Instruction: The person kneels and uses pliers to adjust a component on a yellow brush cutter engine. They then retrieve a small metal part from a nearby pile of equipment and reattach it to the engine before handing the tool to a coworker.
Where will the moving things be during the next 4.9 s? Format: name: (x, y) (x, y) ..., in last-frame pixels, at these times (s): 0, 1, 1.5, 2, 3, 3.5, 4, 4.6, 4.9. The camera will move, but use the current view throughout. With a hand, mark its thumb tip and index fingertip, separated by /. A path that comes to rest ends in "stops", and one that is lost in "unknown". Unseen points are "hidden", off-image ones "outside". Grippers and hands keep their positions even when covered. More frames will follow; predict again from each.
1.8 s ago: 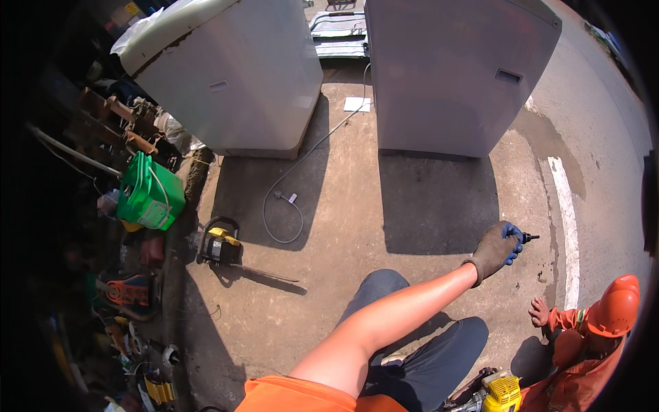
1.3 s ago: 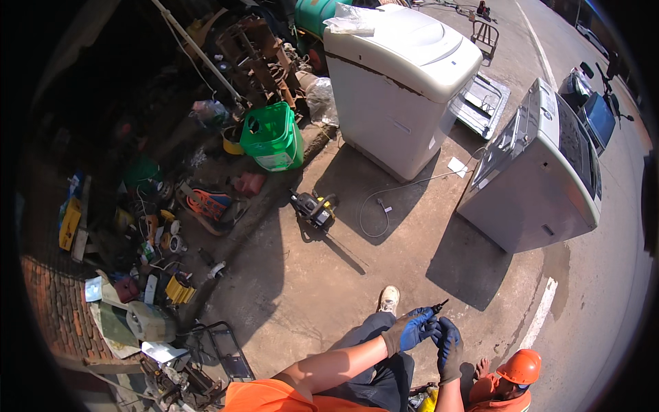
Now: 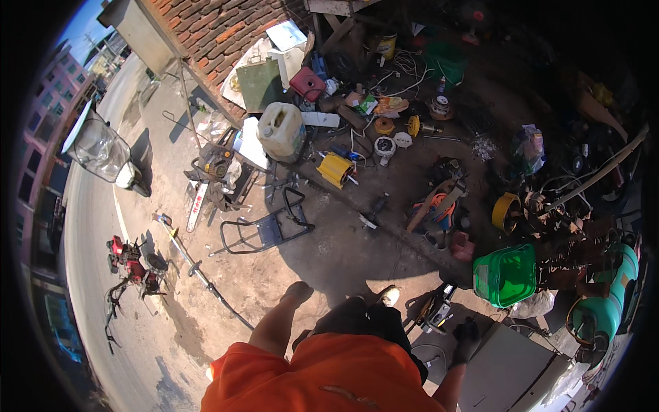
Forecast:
left hand: (310, 288)/(307, 293) (247, 258)/(251, 258) (241, 190)/(247, 187) (235, 187)/(237, 183) (234, 181)/(237, 177) (237, 184)/(239, 178) (238, 179)/(239, 178) (246, 180)/(244, 178) (238, 181)/(243, 179)
right hand: (469, 323)/(468, 317) (343, 225)/(345, 228) (241, 182)/(245, 180) (244, 180)/(243, 181) (237, 180)/(240, 182) (240, 178)/(242, 181) (236, 180)/(240, 181) (236, 176)/(237, 181) (233, 179)/(234, 182)

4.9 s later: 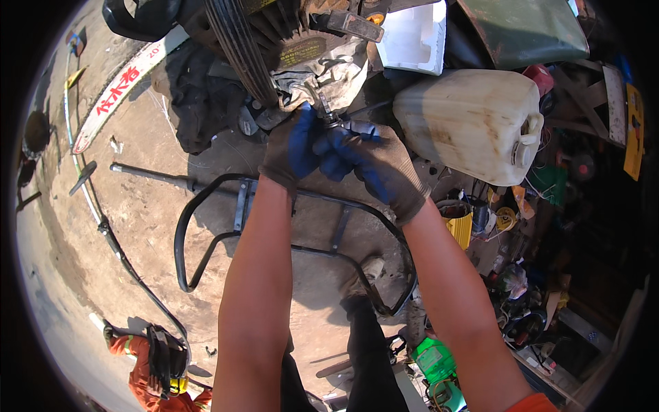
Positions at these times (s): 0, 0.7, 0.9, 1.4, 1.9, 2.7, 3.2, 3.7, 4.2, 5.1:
small black and metal plug-like part: (331, 119) hidden hidden hidden (355, 82) (374, 171) (385, 244) outside outside outside
left hand: (312, 113)/(330, 122) (319, 99)/(332, 93) (324, 102)/(337, 99) (323, 104)/(338, 104) (323, 100)/(352, 106) (325, 84)/(356, 92) (331, 252)/(344, 232) outside outside outside
right hand: (337, 139)/(325, 143) (338, 123)/(352, 127) (339, 121)/(330, 130) (338, 120)/(345, 122) (372, 98)/(351, 108) (353, 116)/(340, 131) (393, 273)/(377, 274) outside outside outside

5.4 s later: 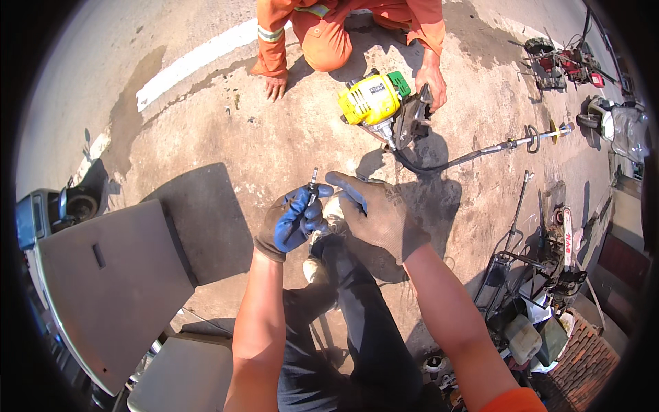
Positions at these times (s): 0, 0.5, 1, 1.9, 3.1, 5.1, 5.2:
small black and metal plug-like part: (313, 186) (304, 145) (331, 163) (333, 106) hidden hidden hidden
left hand: (300, 190)/(328, 189) (295, 147)/(318, 151) (325, 169)/(331, 166) (330, 109)/(330, 110) (348, 110)/(347, 105) stops
right hand: (345, 200)/(335, 177) (328, 149)/(324, 133) (404, 165)/(404, 160) (437, 117)/(435, 118) (428, 112)/(427, 112) stops

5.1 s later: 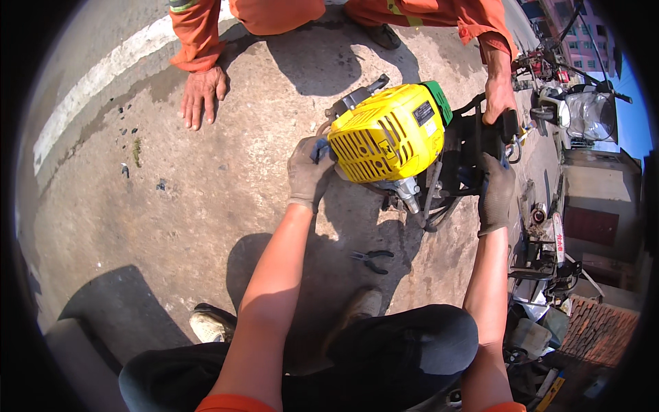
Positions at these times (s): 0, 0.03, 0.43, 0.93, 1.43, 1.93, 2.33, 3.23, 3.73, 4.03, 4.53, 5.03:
small black and metal plug-like part: hidden hidden (284, 138) (267, 118) (254, 102) (274, 105) (280, 104) (275, 101) (303, 132) (319, 151) hidden hidden
yellow-engine brush cutter: (387, 134) (389, 134) (386, 133) (388, 133) (400, 122) (400, 122) (400, 122) (400, 122) (400, 122) (392, 135) stops
left hand: (334, 149)/(326, 139) (332, 149)/(326, 140) (270, 143)/(274, 138) (243, 128)/(255, 120) (230, 112)/(237, 102) (261, 142)/(249, 119) (262, 140)/(251, 119) (260, 135)/(250, 114) (297, 150)/(292, 138) (314, 163)/(313, 154) (338, 155)/(332, 149) (337, 156)/(335, 145)
right hand: (487, 154)/(479, 154) (487, 154)/(479, 154) (487, 152)/(479, 153) (486, 152)/(480, 155) (351, 182)/(336, 119) (328, 163)/(318, 110) (321, 146)/(307, 102) (327, 140)/(317, 100) (540, 184)/(536, 176) (497, 154)/(492, 151) (491, 153)/(485, 163) (487, 155)/(483, 158)

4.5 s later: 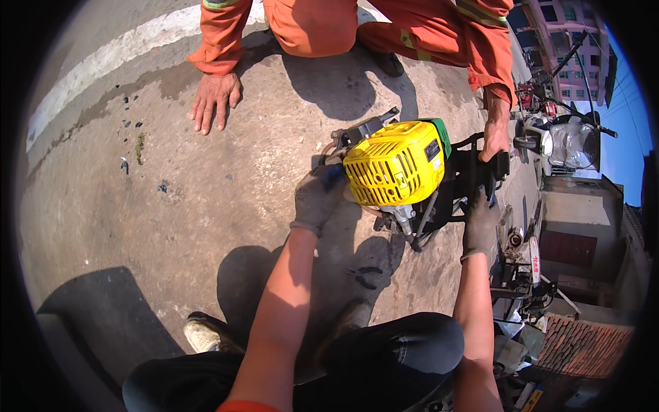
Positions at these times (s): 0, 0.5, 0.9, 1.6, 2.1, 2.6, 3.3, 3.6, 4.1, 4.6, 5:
yellow-engine brush cutter: (394, 164) (391, 162) (390, 162) (389, 161) (389, 162) (387, 162) (386, 162) (376, 158) (384, 160) stops
left hand: (345, 177)/(338, 170) (342, 178)/(340, 167) (345, 182)/(342, 165) (348, 168)/(343, 174) (342, 179)/(340, 167) (339, 171)/(332, 164) (335, 174)/(333, 169) (333, 172)/(335, 166) (333, 173)/(330, 170) (337, 171)/(333, 162) (333, 162)/(330, 173)
right hand: (481, 186)/(474, 194) (477, 188)/(472, 190) (476, 188)/(474, 191) (476, 188)/(473, 188) (475, 189)/(474, 187) (474, 188)/(473, 189) (471, 188)/(472, 188) (457, 209)/(464, 184) (435, 189)/(428, 165) (439, 196)/(441, 164) (430, 192)/(432, 163)

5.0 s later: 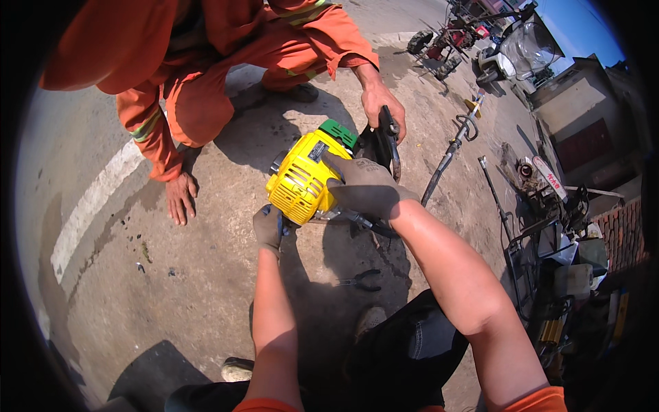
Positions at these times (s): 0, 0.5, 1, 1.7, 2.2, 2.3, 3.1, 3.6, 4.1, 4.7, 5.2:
left hand: (278, 201)/(281, 210) (284, 203)/(282, 197) (278, 203)/(274, 200) (283, 205)/(282, 200) (276, 204)/(280, 210) (280, 203)/(284, 208) (283, 208)/(280, 204) (283, 207)/(277, 203) (285, 206)/(282, 199) (288, 208)/(276, 204) (289, 206)/(282, 197)
right hand: (336, 185)/(331, 160) (335, 186)/(332, 160) (338, 181)/(338, 157) (337, 178)/(333, 160) (331, 195)/(344, 187) (331, 199)/(340, 186) (325, 193)/(337, 184) stops

